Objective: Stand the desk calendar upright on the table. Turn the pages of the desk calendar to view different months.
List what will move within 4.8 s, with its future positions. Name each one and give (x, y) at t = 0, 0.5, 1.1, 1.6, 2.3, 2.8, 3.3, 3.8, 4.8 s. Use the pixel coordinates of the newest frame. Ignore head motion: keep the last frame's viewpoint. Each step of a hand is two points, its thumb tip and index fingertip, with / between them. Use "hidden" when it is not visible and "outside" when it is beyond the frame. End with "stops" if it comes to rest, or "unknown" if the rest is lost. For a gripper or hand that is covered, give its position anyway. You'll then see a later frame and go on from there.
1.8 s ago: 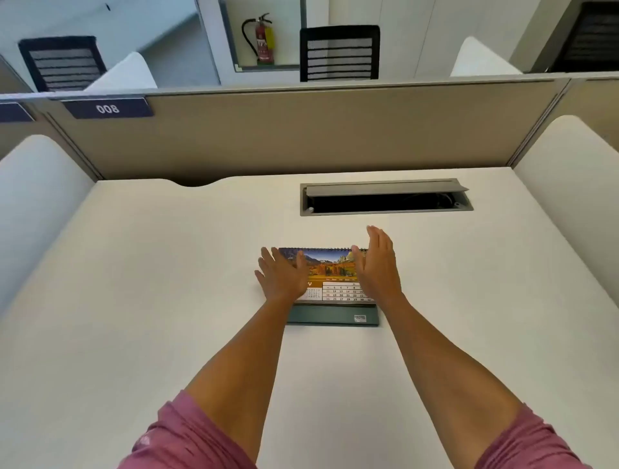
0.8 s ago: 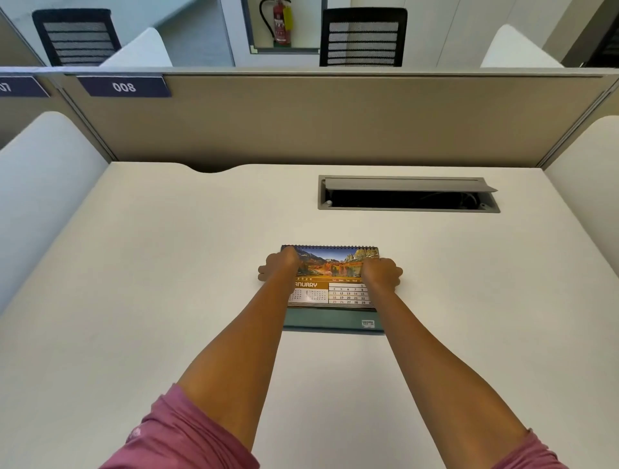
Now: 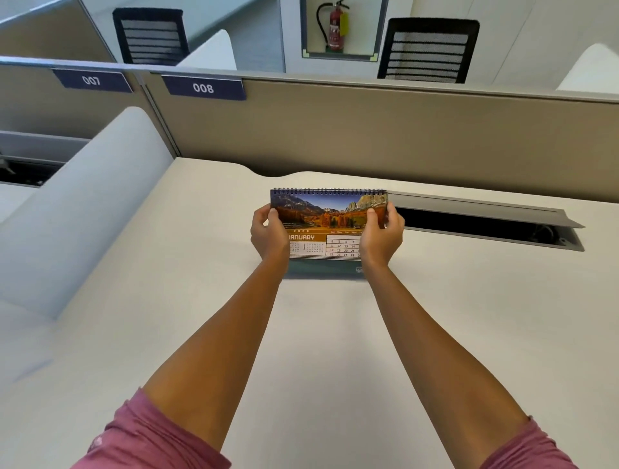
spiral-bound desk calendar: (328, 232) (303, 214) stops
left hand: (269, 212)/(274, 206) (243, 207)/(251, 202) (243, 183)/(252, 204) (247, 184)/(246, 202) (251, 184)/(250, 189) (236, 181)/(256, 188) (250, 183)/(256, 190) (253, 183)/(245, 186) (245, 180)/(250, 190)
right hand: (375, 211)/(386, 203) (355, 200)/(360, 191) (348, 220)/(361, 207) (338, 247)/(357, 239) (342, 231)/(349, 228) (349, 157)/(344, 157) (341, 125)/(343, 124) (363, 226)/(372, 216) (354, 204)/(355, 205)

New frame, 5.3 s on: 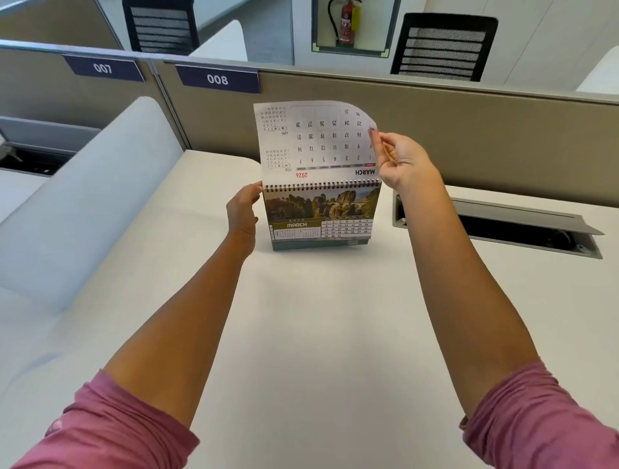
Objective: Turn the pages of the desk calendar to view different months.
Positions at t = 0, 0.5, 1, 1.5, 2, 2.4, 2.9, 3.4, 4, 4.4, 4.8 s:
left hand: (261, 184)/(271, 190) (270, 182)/(255, 181) (270, 183)/(255, 182) (270, 184)/(258, 184) (272, 184)/(264, 181) (269, 181)/(270, 184) (256, 178)/(266, 183) (248, 171)/(270, 180) (259, 176)/(269, 185) (272, 186)/(266, 187) (270, 183)/(269, 189)
right hand: (375, 136)/(372, 136) (371, 229)/(380, 218) (364, 229)/(373, 223) (353, 235)/(362, 225) (371, 231)/(376, 225) (389, 184)/(392, 183) (373, 147)/(373, 153) (383, 128)/(374, 151) (371, 209)/(376, 203) (369, 232)/(379, 231) (366, 231)/(373, 232)

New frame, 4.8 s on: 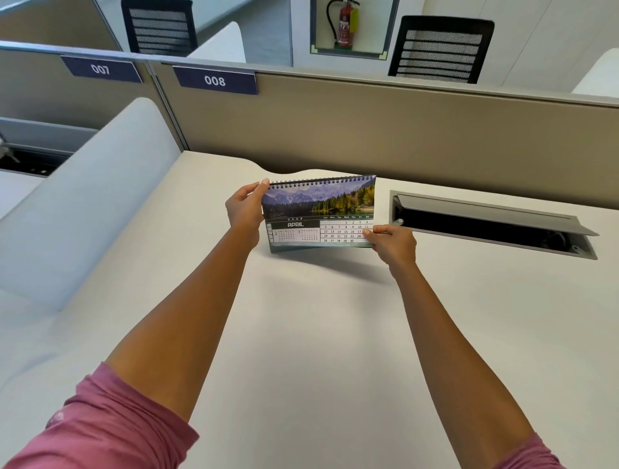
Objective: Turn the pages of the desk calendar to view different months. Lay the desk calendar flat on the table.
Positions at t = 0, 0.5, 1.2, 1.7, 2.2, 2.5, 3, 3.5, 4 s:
left hand: (267, 183)/(266, 190) (246, 174)/(263, 187) (265, 182)/(262, 190) (265, 182)/(257, 189) (253, 180)/(265, 188) (244, 178)/(263, 188) (259, 183)/(263, 194) (254, 183)/(269, 200) (274, 188)/(251, 175)
right hand: (362, 232)/(370, 233) (381, 156)/(381, 159) (363, 228)/(372, 219) (359, 232)/(366, 232) (378, 169)/(379, 172) (396, 121)/(371, 140) (378, 178)/(375, 180) (369, 195)/(370, 189) (381, 201)/(393, 189)

